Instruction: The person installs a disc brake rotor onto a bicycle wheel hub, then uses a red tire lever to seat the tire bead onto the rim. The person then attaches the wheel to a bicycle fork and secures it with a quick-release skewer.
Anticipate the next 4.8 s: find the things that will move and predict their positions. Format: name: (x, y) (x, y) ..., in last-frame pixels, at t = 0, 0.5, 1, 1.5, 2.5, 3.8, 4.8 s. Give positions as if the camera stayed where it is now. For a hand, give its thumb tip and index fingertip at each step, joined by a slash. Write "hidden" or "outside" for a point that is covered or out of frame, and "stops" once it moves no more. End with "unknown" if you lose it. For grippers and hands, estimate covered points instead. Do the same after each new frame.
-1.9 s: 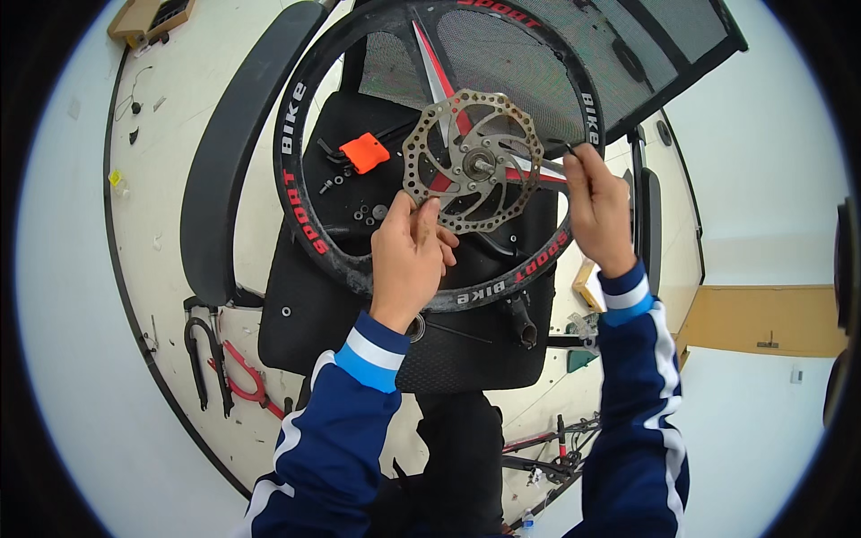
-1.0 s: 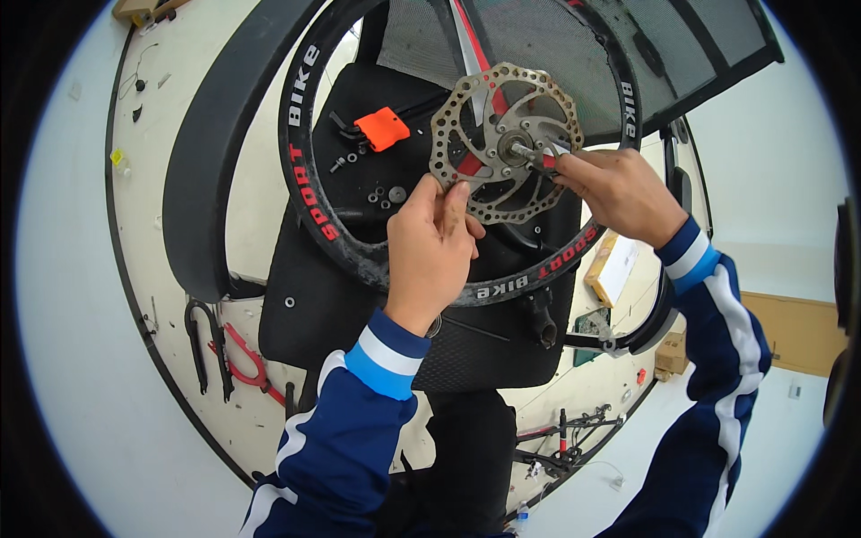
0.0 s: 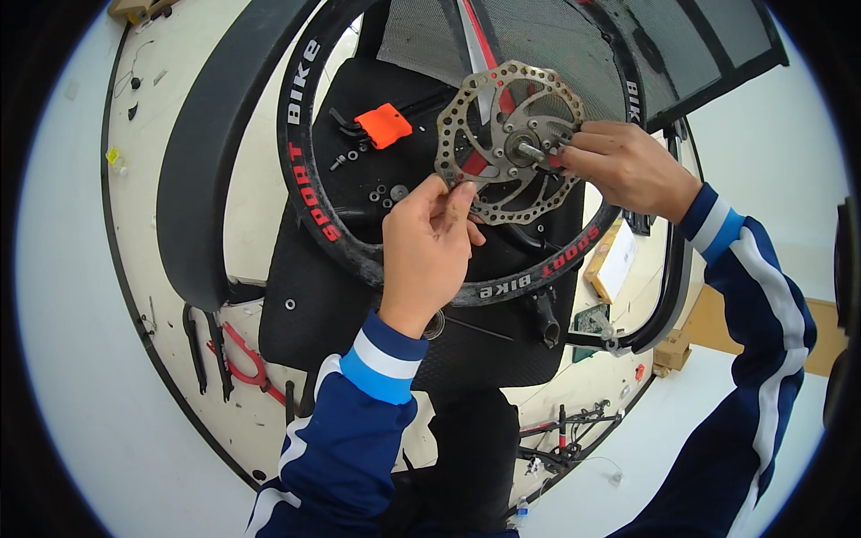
black bicycle wheel with disc rotor: (487, 140) (489, 142) (495, 138) (491, 142) (491, 144) (504, 140) (501, 142)
black hex key: (562, 145) (546, 175) (569, 160) (547, 157) (550, 162) (580, 133) (566, 139)
right hand: (580, 166)/(571, 159) (555, 187)/(558, 178) (587, 181)/(595, 175) (558, 186)/(553, 176) (552, 178)/(554, 167) (594, 141)/(591, 140) (571, 150)/(579, 145)

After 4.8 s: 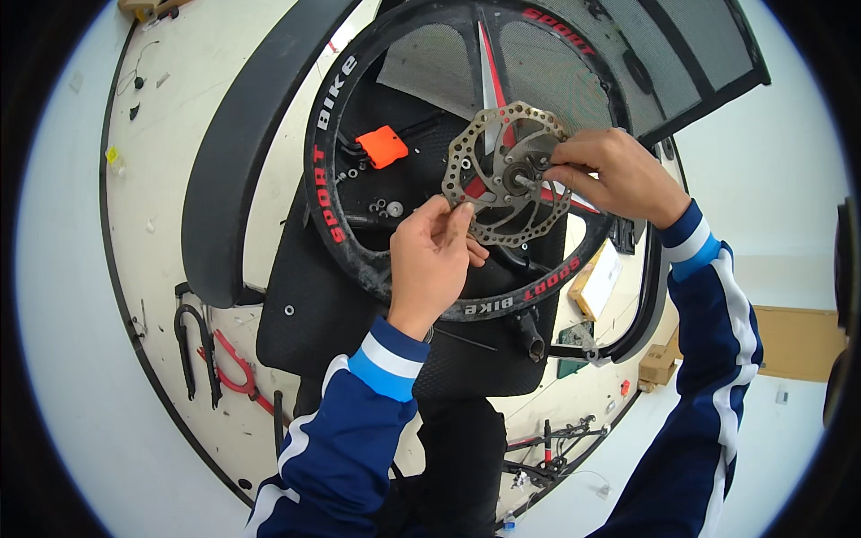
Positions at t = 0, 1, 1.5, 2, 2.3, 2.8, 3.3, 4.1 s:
black hex key: (552, 165) (562, 150) (552, 143) (544, 165) (536, 168) (558, 165) (533, 157) (525, 159)
right hand: (555, 177)/(563, 171) (552, 167)/(556, 157) (541, 163)/(555, 148) (538, 169)/(540, 172) (534, 167)/(537, 178) (560, 172)/(563, 173) (520, 174)/(546, 167) (526, 172)/(548, 152)

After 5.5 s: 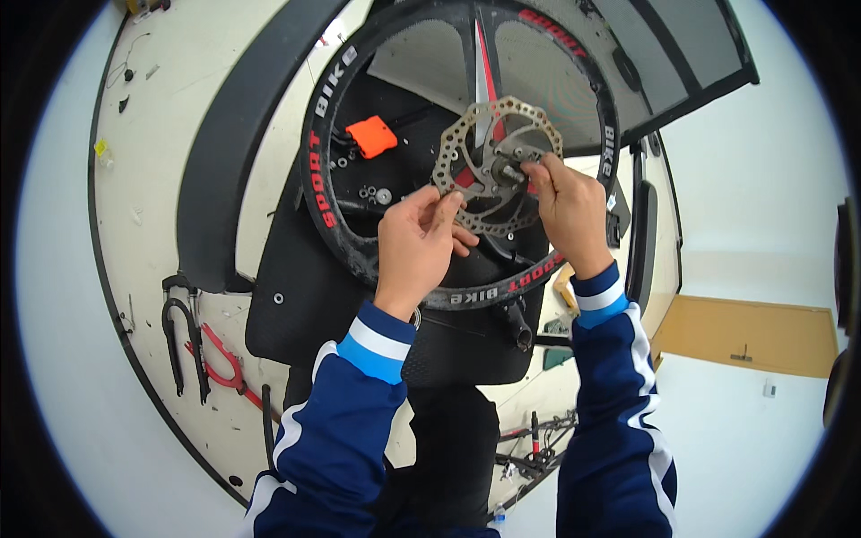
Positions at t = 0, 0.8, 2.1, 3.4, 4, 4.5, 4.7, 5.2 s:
black hex key: (527, 164) (525, 151) (523, 145) (506, 145) (507, 142) (514, 141) (515, 141) (502, 140)
right hand: (525, 167)/(535, 174) (527, 167)/(547, 160) (517, 162)/(524, 141) (522, 157)/(543, 142) (505, 154)/(534, 147) (512, 152)/(518, 139) (516, 158)/(522, 143) (502, 151)/(511, 133)

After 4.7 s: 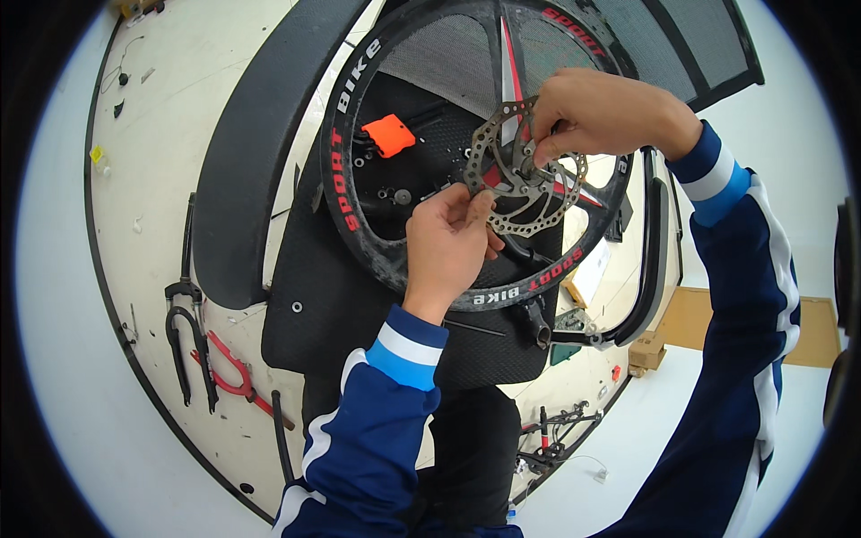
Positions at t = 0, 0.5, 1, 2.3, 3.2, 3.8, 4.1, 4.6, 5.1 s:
black hex key: (541, 141) (528, 140) (548, 147) (548, 210) (546, 200) (492, 281) (467, 317) (463, 316) (463, 310)
left hand: (490, 194)/(495, 212) (489, 194)/(489, 216) (488, 195)/(490, 221) (476, 181)/(473, 191) (473, 176)/(467, 187) (403, 237)/(401, 246) (393, 329)/(383, 330) (300, 286)/(298, 279) (426, 300)/(417, 296)
right hand: (542, 159)/(547, 143) (528, 152)/(536, 133) (543, 166)/(549, 150) (542, 223)/(533, 226) (540, 213)/(530, 213) (505, 332)/(511, 325) (479, 332)/(481, 324) (480, 321)/(484, 313) (477, 320)/(485, 305)

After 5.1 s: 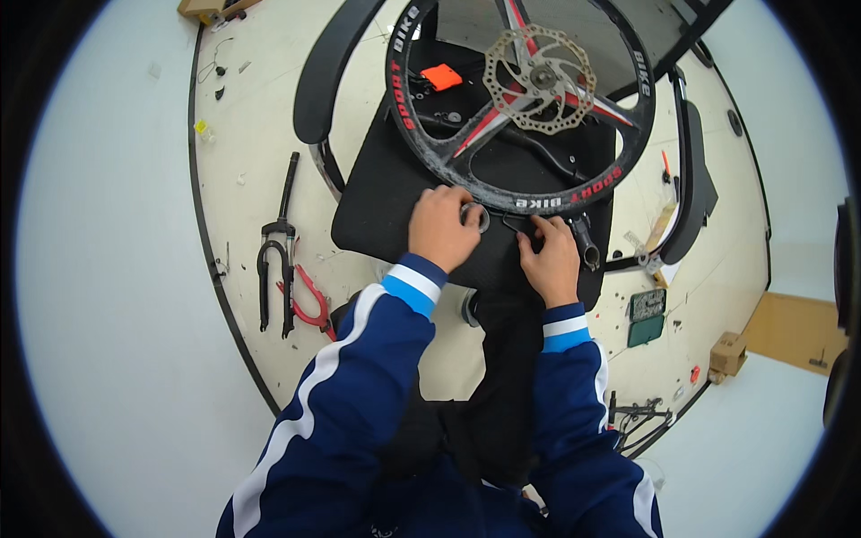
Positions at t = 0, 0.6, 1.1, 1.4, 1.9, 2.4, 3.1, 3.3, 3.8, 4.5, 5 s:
left hand: (475, 208)/(466, 205) (518, 215)/(500, 210) (534, 214)/(515, 202) (531, 209)/(511, 199) (532, 204)/(515, 195) (522, 201)/(506, 193) (521, 202)/(506, 189) (402, 180)/(392, 175) (316, 413)/(321, 413) (389, 418)/(392, 421) (343, 382)/(342, 383)
right hand: (525, 237)/(534, 224) (538, 231)/(549, 218) (565, 225)/(576, 204) (545, 212)/(551, 193) (507, 191)/(504, 181) (475, 195)/(478, 192) (559, 218)/(571, 202) (558, 196)/(570, 190) (593, 171)/(608, 171) (611, 179)/(615, 174) (588, 202)/(594, 202)

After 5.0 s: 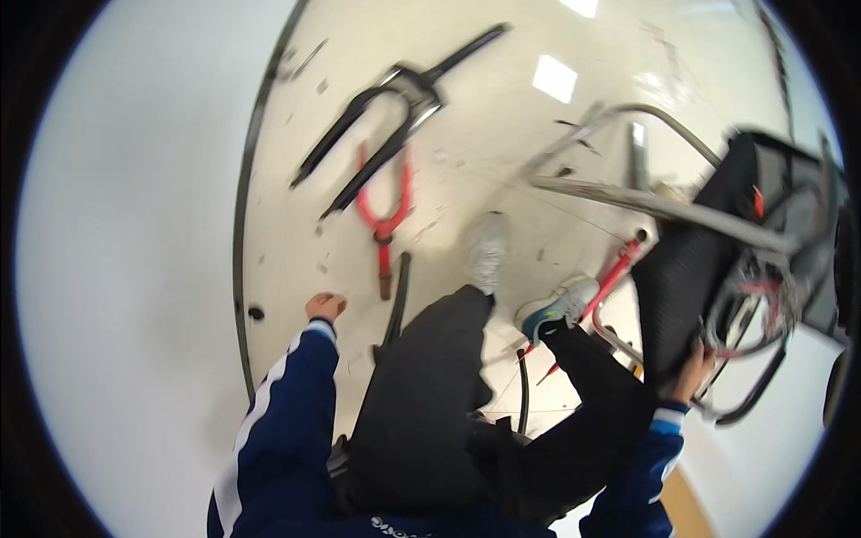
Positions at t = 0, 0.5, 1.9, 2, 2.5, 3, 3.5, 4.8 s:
black bicycle wheel with disc rotor: (747, 307) (747, 307) (763, 307) (765, 311) (770, 275) (762, 262) (767, 271) (763, 279)
left hand: (340, 296)/(336, 295) (491, 258)/(493, 248) (751, 185)/(727, 189) (751, 187)/(727, 190) (745, 191)/(726, 195) (753, 198)/(733, 212) (750, 225)/(734, 222) (356, 196)/(349, 184)
right hand: (699, 343)/(699, 343) (711, 328)/(711, 332) (745, 346)/(734, 340) (745, 350)/(735, 345) (733, 273)/(741, 268) (727, 241)/(738, 231) (735, 231)/(738, 226) (715, 361)/(712, 367)

